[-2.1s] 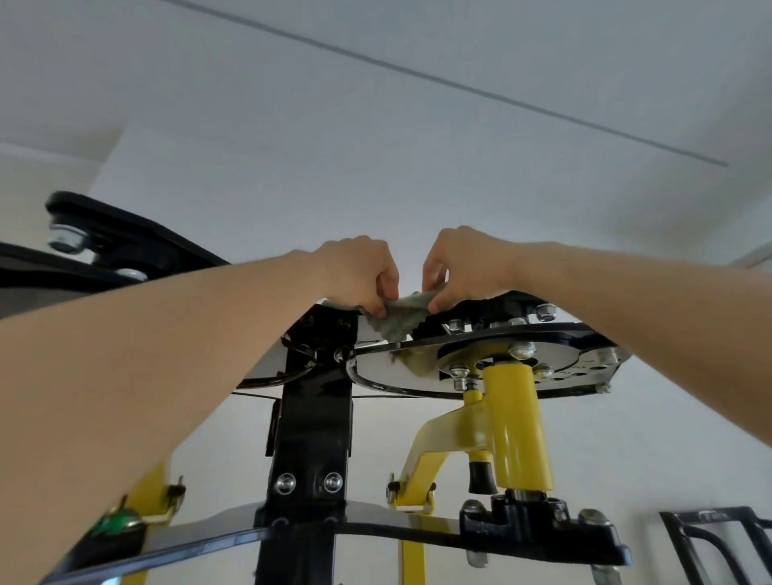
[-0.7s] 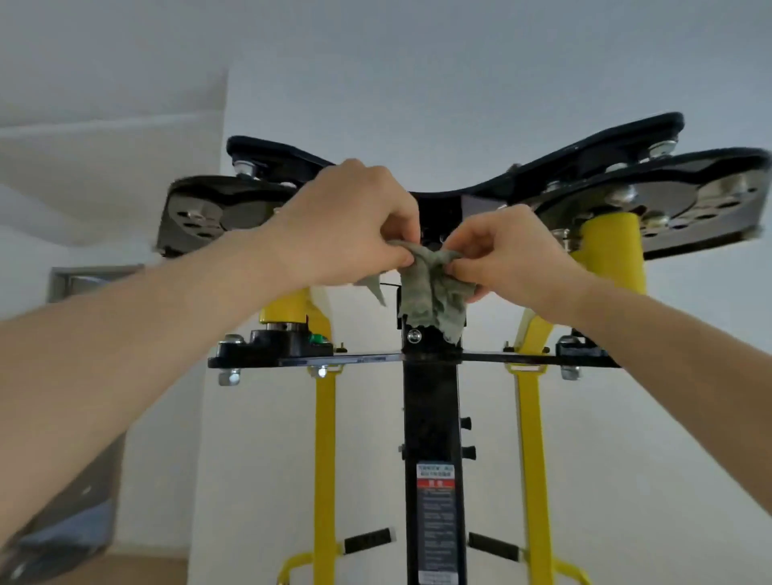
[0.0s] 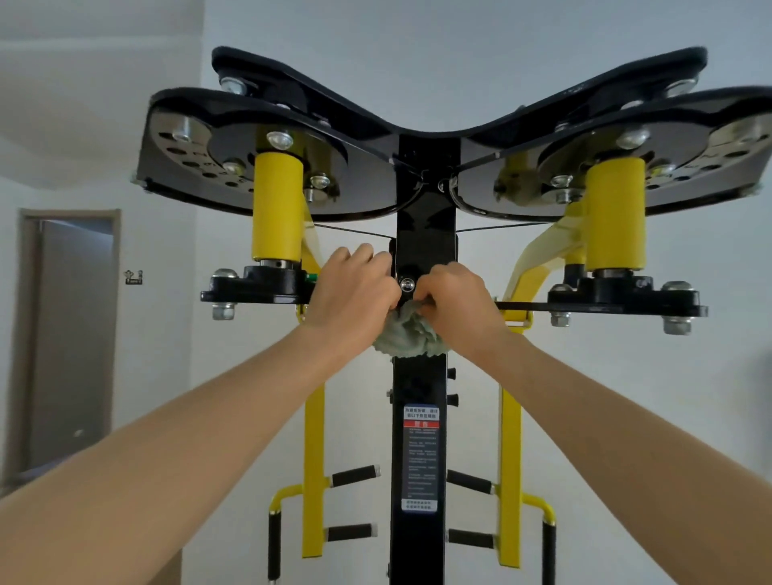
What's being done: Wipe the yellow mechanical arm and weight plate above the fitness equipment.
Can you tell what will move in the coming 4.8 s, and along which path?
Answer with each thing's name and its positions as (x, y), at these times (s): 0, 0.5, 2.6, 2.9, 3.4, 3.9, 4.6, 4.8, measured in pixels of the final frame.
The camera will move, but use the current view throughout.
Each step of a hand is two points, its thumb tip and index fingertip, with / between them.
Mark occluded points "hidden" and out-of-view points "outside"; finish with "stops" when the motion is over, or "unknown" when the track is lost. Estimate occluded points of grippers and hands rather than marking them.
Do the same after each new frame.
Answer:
gray-green cleaning cloth: (409, 334) (433, 377) (411, 319) (345, 318) (354, 330) (420, 411) (421, 338) (422, 337)
left hand: (387, 292)/(394, 297) (411, 355)/(410, 355) (382, 325)/(389, 315) (316, 322)/(322, 311) (304, 342)/(317, 333) (379, 385)/(387, 388) (385, 318)/(387, 317) (407, 320)/(394, 309)
right hand: (430, 298)/(420, 301) (454, 354)/(456, 356) (451, 322)/(442, 312) (383, 323)/(375, 305) (384, 323)/(367, 319) (449, 405)/(451, 410) (448, 333)/(468, 313) (435, 329)/(453, 305)

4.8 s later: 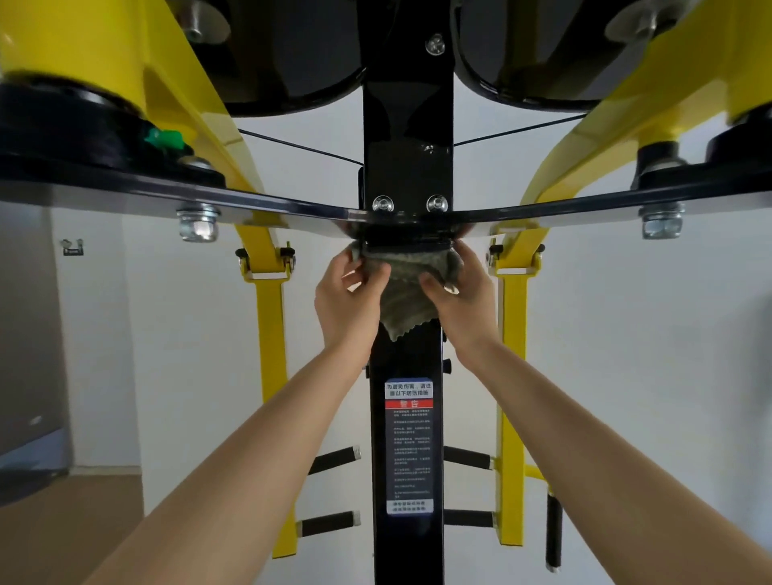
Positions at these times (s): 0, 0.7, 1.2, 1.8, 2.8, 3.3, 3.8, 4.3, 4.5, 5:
gray-green cleaning cloth: (405, 287) (405, 348) (409, 420) (410, 534) (414, 549) (409, 389) (384, 339) (208, 258) (173, 253) (89, 255)
left hand: (384, 261)/(364, 248) (390, 328)/(374, 331) (395, 397)/(373, 396) (396, 512)/(376, 522) (398, 529)/(378, 559) (386, 361)/(374, 391) (343, 320)/(338, 323) (135, 241)/(153, 234) (114, 256)/(125, 233) (46, 227)/(100, 213)
right hand: (424, 274)/(447, 240) (422, 338)/(440, 313) (424, 411)/(444, 391) (426, 529)/(444, 504) (437, 535)/(445, 518) (434, 364)/(438, 357) (416, 313)/(422, 307) (276, 230)/(258, 226) (209, 248)/(241, 233) (117, 254)/(149, 230)

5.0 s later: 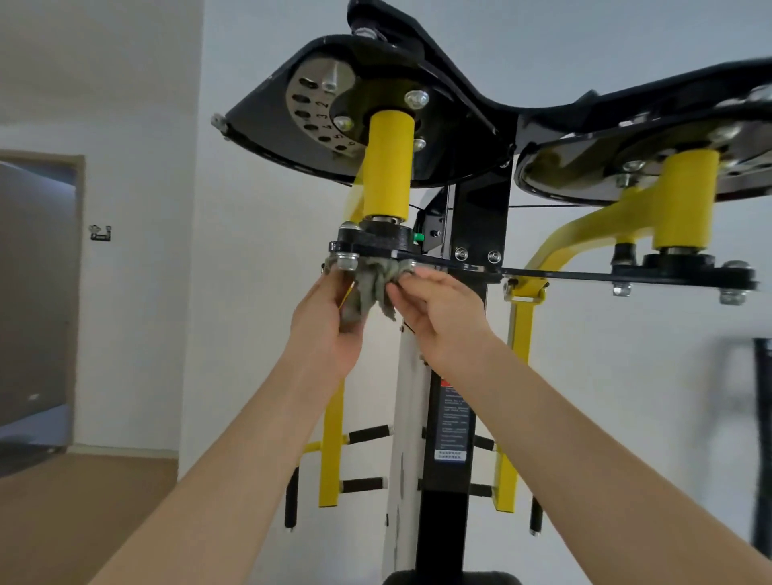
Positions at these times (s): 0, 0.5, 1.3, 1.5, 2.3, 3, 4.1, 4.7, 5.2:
gray-green cleaning cloth: (369, 282) (436, 290) (655, 303) (725, 321) (690, 225) (685, 237) (560, 190) (587, 191) (563, 171)
left hand: (349, 268)/(357, 260) (385, 287)/(393, 282) (625, 285)/(630, 263) (634, 291)/(631, 270) (643, 195)/(640, 198) (687, 215)/(667, 220) (555, 181)/(550, 188) (584, 181)/(581, 182) (557, 159)/(551, 155)
right hand: (397, 285)/(406, 276) (471, 281)/(473, 272) (681, 318)/(657, 321) (741, 331)/(729, 320) (743, 214)/(747, 174) (707, 244)/(713, 255) (671, 145)/(647, 111) (704, 153)/(649, 105) (678, 158)/(649, 105)

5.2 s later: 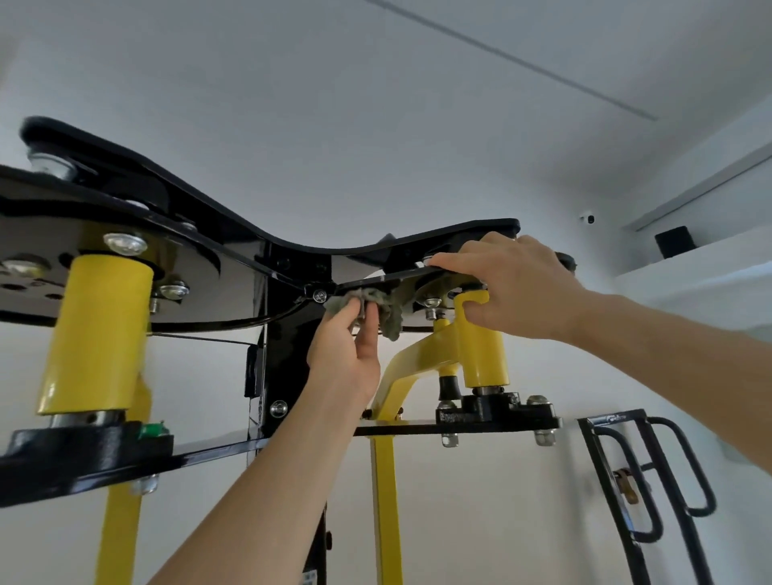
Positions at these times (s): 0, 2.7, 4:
gray-green cleaning cloth: (368, 309) (253, 271) (495, 289)
left hand: (359, 298)/(356, 293) (200, 264)/(220, 253) (505, 283)/(486, 282)
right hand: (461, 298)/(425, 251) (283, 287)/(240, 273) (564, 298)/(547, 274)

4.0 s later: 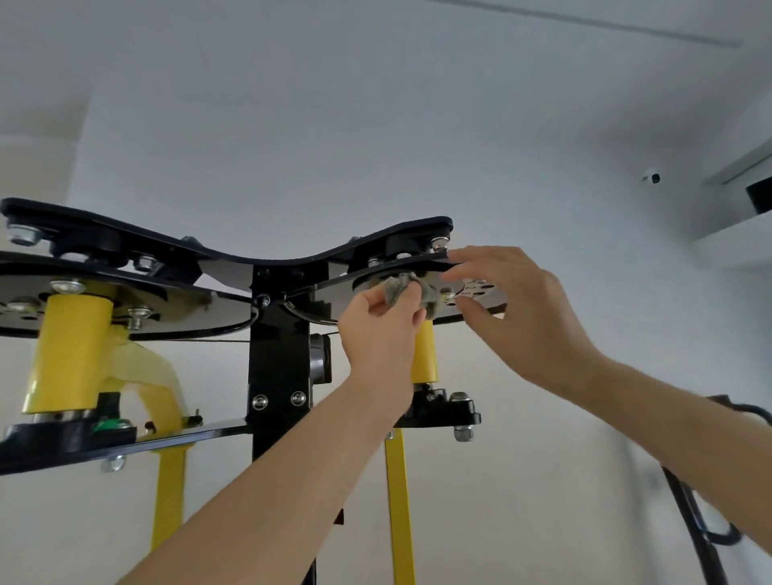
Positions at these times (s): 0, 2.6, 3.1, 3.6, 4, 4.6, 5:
gray-green cleaning cloth: (410, 292) hidden (459, 320) (462, 324) (487, 316) (499, 313) (449, 325)
left hand: (417, 286)/(404, 285) (509, 288)/(483, 255) (501, 307)/(485, 259) (514, 308)/(486, 258) (519, 309)/(488, 257) stops

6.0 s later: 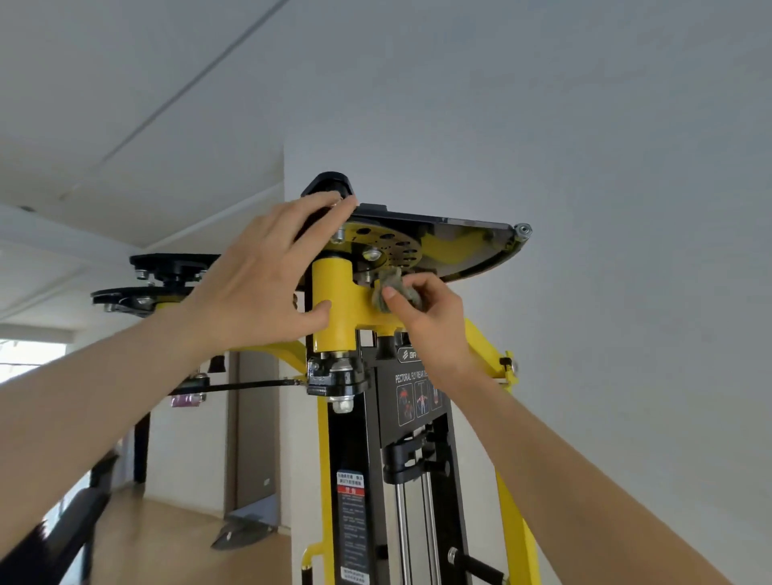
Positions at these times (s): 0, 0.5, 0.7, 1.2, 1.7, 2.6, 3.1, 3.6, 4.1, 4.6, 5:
gray-green cleaning cloth: (393, 291) (378, 303) (401, 301) (376, 299) (488, 233) (508, 209) (533, 231) (548, 240) (559, 248) (466, 316) (388, 309)
left hand: (330, 302)/(345, 198) (338, 323)/(329, 209) (338, 321)/(329, 208) (341, 317)/(332, 211) (341, 275)/(334, 200) (358, 258)/(344, 202) (362, 264)/(351, 202) (391, 249)/(384, 210) (432, 254)/(419, 218) (412, 334)/(422, 294) (368, 334)/(372, 302)
right hand: (387, 292)/(394, 292) (379, 324)/(375, 323) (402, 320)/(402, 332) (390, 313)/(378, 316) (488, 232)/(479, 222) (517, 215)/(509, 227) (522, 218)/(505, 228) (516, 222)/(511, 237) (553, 223)/(549, 231) (478, 313)/(459, 296) (398, 324)/(398, 304)

